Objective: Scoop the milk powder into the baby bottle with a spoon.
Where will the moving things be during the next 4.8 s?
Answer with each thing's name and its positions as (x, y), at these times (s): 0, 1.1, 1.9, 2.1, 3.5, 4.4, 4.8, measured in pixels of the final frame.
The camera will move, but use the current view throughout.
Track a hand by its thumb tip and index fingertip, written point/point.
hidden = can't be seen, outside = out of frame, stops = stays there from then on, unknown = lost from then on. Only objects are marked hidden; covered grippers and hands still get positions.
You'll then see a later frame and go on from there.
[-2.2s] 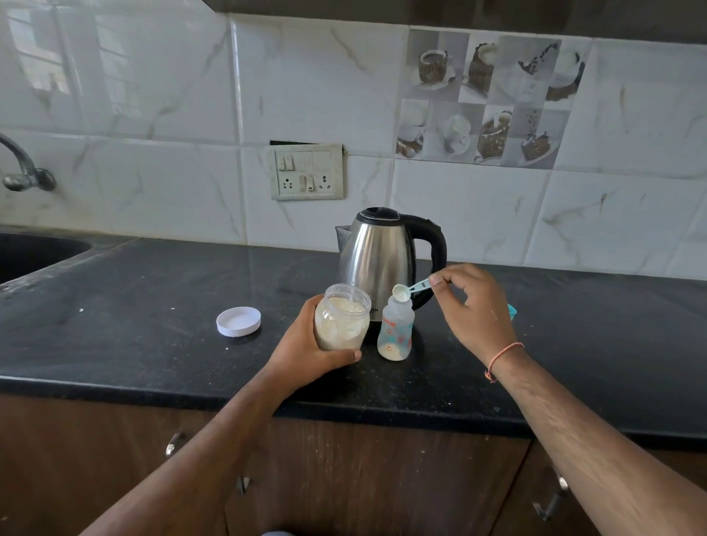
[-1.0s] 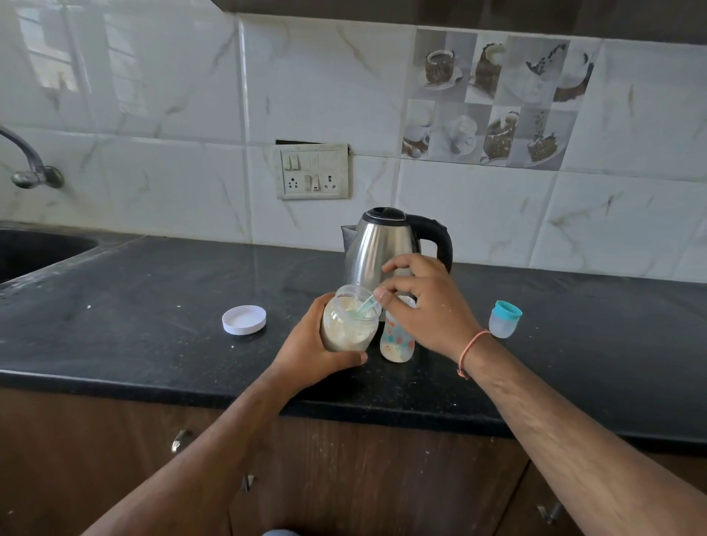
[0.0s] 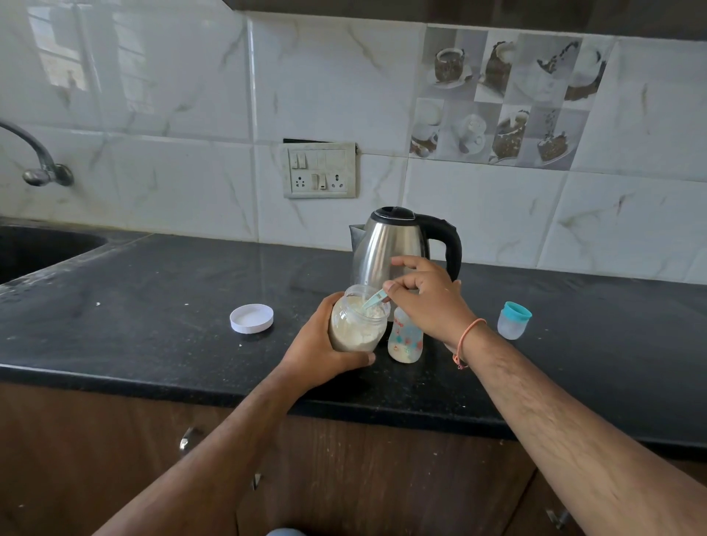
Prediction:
clear jar of milk powder: (358, 322) (357, 320) (356, 320) (356, 320) (345, 316) (307, 293) (305, 296)
small green measuring scoop: (372, 302) (429, 297) (426, 301) (426, 301) (334, 282) stops
left hand: (374, 360)/(352, 295) (372, 358)/(347, 295) (372, 357)/(349, 295) (372, 358)/(348, 296) (370, 350)/(335, 301) (331, 319)/(291, 283) (325, 296)/(278, 257)
right hand: (387, 282)/(384, 301) (443, 290)/(442, 291) (439, 293)/(439, 293) (439, 295)/(438, 294) (395, 307)/(399, 285) (399, 330)/(426, 294) (394, 333)/(425, 293)

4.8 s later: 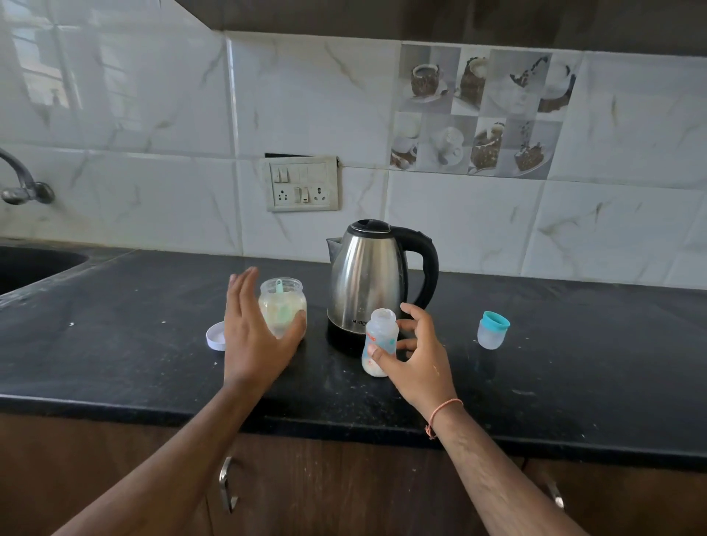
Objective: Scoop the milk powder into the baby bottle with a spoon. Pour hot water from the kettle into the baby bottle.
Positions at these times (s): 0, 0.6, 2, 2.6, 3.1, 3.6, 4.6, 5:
patterned baby bottle: (380, 343) (361, 347) (336, 326) (338, 325) (333, 323) (338, 328) (333, 330) (332, 331)
steel kettle with black handle: (369, 280) (369, 280) (426, 322) (428, 316) (421, 314) (426, 314) (423, 314) (420, 315)
left hand: (300, 311)/(252, 273) (383, 368)/(365, 327) (351, 327)/(341, 327) (351, 328)/(341, 321) (349, 327)/(337, 320) (355, 333)/(341, 321) (347, 339)/(335, 324) (347, 340)/(335, 327)
right hand: (370, 347)/(401, 305) (417, 296)/(427, 280) (524, 248)/(498, 299) (493, 207)/(489, 265) (476, 200)/(476, 259) (469, 191)/(474, 250) (454, 189)/(464, 248) (445, 189)/(458, 246)

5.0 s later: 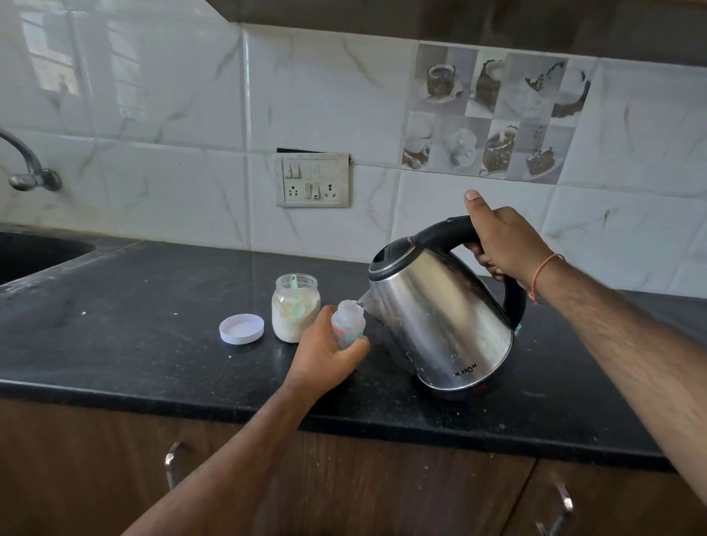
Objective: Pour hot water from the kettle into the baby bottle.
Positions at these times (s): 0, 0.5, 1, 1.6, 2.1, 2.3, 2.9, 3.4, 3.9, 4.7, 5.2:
patterned baby bottle: (348, 328) (346, 329) (345, 331) (344, 331) (344, 332) (344, 332) (344, 339) stops
right hand: (469, 191)/(479, 248) (465, 190)/(474, 248) (461, 189)/(470, 246) (459, 189)/(469, 246) stops

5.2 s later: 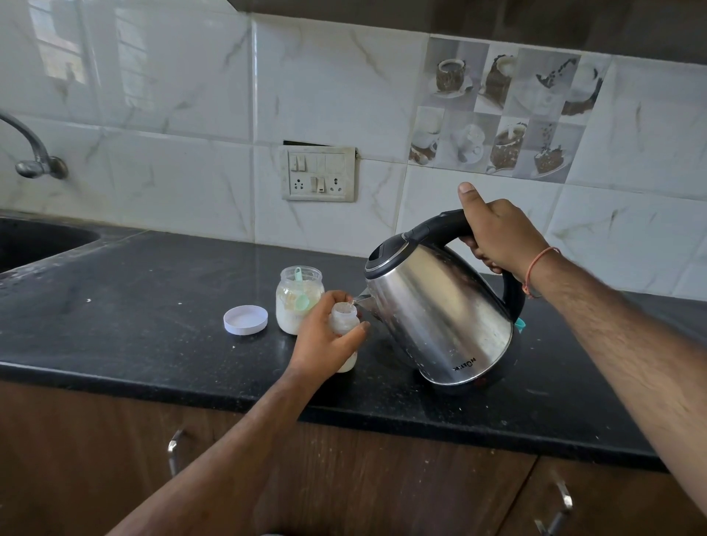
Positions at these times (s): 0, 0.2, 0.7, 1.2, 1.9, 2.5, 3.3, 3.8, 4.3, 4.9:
left hand: (366, 324)/(354, 304) (367, 325)/(355, 304) (367, 324)/(357, 311) (363, 335)/(353, 319) (364, 336)/(354, 317) (338, 298)/(354, 307) (329, 310)/(346, 313) (327, 305)/(346, 312) (323, 302)/(345, 311) (321, 304)/(345, 313)

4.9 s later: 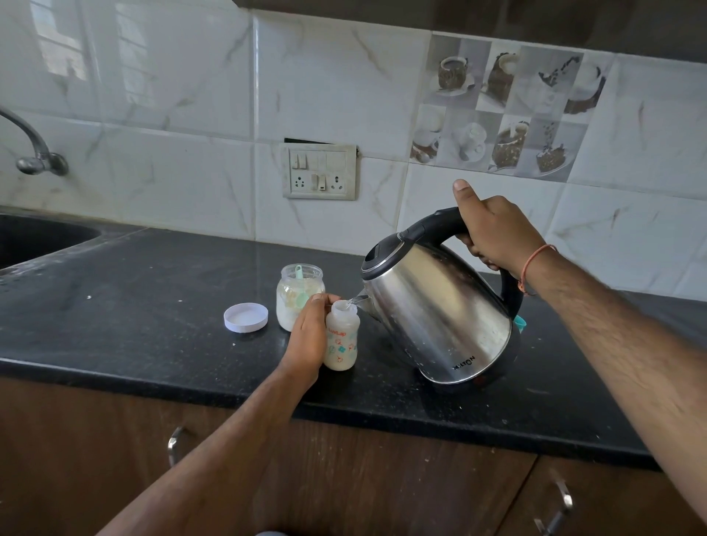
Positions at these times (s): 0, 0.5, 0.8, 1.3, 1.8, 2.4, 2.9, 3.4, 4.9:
left hand: (322, 302)/(345, 311) (317, 303)/(340, 307) (316, 303)/(341, 308) (317, 304)/(341, 308) (319, 304)/(341, 309) (318, 303)/(340, 308) (318, 303)/(339, 308) (319, 303)/(340, 308) (337, 305)/(356, 312)
right hand: (459, 179)/(467, 243) (457, 179)/(463, 241) (456, 179)/(464, 242) (455, 179)/(463, 242) (455, 179)/(463, 242) (456, 179)/(463, 243) (454, 178)/(465, 242) (455, 179)/(464, 242) (479, 182)/(485, 243)

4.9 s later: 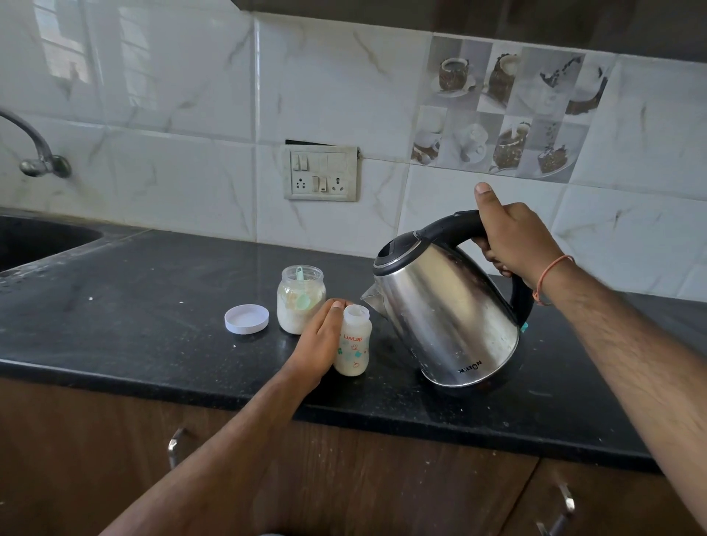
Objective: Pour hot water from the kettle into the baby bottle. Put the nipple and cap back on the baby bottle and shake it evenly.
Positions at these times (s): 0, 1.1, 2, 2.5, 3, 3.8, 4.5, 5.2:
patterned baby bottle: (353, 341) (352, 341) (354, 342) (361, 343) (384, 352) (401, 356) stops
steel kettle with black handle: (445, 308) (433, 304) (396, 284) stops
clear bottle cap with teal nipple ring: (525, 328) (525, 328) (525, 328) (525, 328) (525, 328) (525, 328) (512, 331) (494, 327)
left hand: (338, 307)/(357, 313) (337, 305)/(356, 312) (339, 304)/(358, 314) (347, 308)/(364, 318) (371, 324)/(385, 332) (387, 334)/(390, 330) (378, 333)/(385, 351) (375, 331)/(386, 353)
right hand: (480, 183)/(486, 244) (537, 251)/(501, 288) (484, 235)/(448, 265) (444, 296)/(452, 283) (376, 369)/(391, 325) (452, 348)/(471, 321) (505, 317)/(533, 307) (489, 320)/(515, 302)

